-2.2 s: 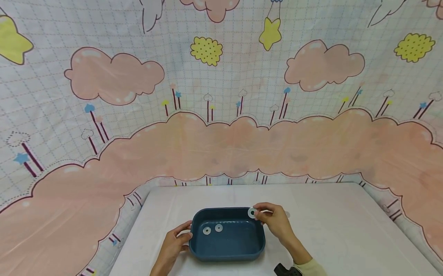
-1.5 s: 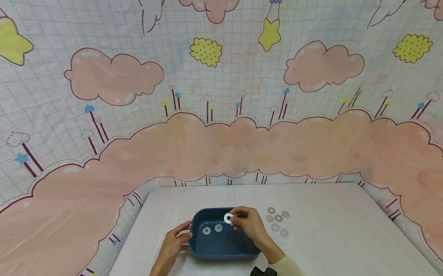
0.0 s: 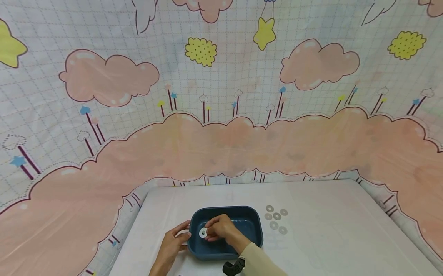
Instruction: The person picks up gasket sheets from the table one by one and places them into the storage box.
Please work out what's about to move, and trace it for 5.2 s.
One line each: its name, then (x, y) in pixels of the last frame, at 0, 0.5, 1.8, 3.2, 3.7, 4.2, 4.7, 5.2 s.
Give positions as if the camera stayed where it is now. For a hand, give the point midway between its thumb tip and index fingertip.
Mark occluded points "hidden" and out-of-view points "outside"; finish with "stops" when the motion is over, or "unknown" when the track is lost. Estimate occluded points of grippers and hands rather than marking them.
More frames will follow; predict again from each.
right hand: (201, 230) (203, 236) (213, 224) (259, 211) (270, 210) (278, 209) (282, 209) (282, 209)

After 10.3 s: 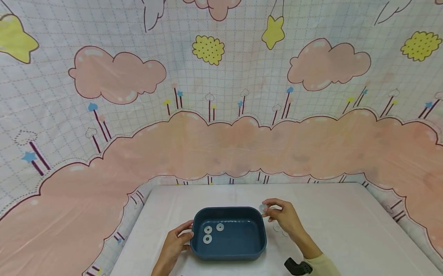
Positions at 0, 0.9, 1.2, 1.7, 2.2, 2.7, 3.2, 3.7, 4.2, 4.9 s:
silver ring gasket: (264, 209) (237, 218) (229, 223) (221, 227) (218, 230) (218, 233) (219, 236) stops
right hand: (259, 206) (232, 216) (224, 220) (217, 225) (214, 227) (215, 231) (216, 234) (217, 233) (219, 228) (237, 220)

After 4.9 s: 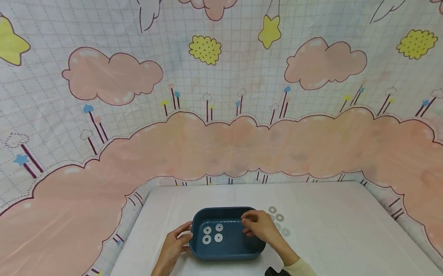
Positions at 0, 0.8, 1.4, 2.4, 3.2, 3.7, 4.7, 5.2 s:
right hand: (236, 220) (264, 211) (277, 208) (276, 212) (275, 216) (276, 218) (280, 217) (279, 215)

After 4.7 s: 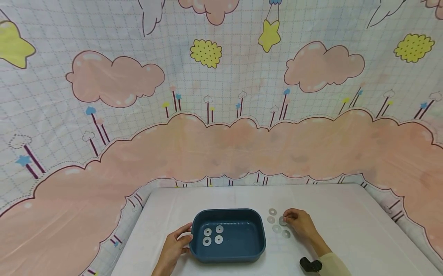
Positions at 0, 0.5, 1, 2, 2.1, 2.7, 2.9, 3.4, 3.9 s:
silver ring gasket: (283, 220) (283, 217) (278, 214) (262, 215) (259, 216) (245, 215) (242, 215) (233, 217) (228, 222)
right hand: (280, 218) (280, 216) (275, 212) (259, 211) (256, 212) (243, 212) (239, 212) (230, 215) (225, 220)

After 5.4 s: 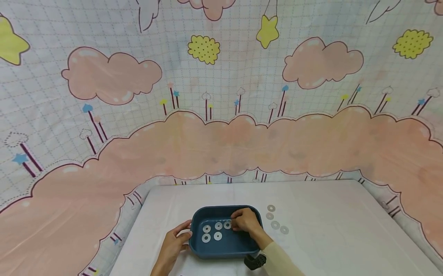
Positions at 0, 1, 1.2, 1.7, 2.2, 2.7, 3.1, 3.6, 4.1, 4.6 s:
right hand: (227, 220) (240, 209) (246, 206) (261, 204) (272, 202) (272, 203) (272, 204) (268, 206) stops

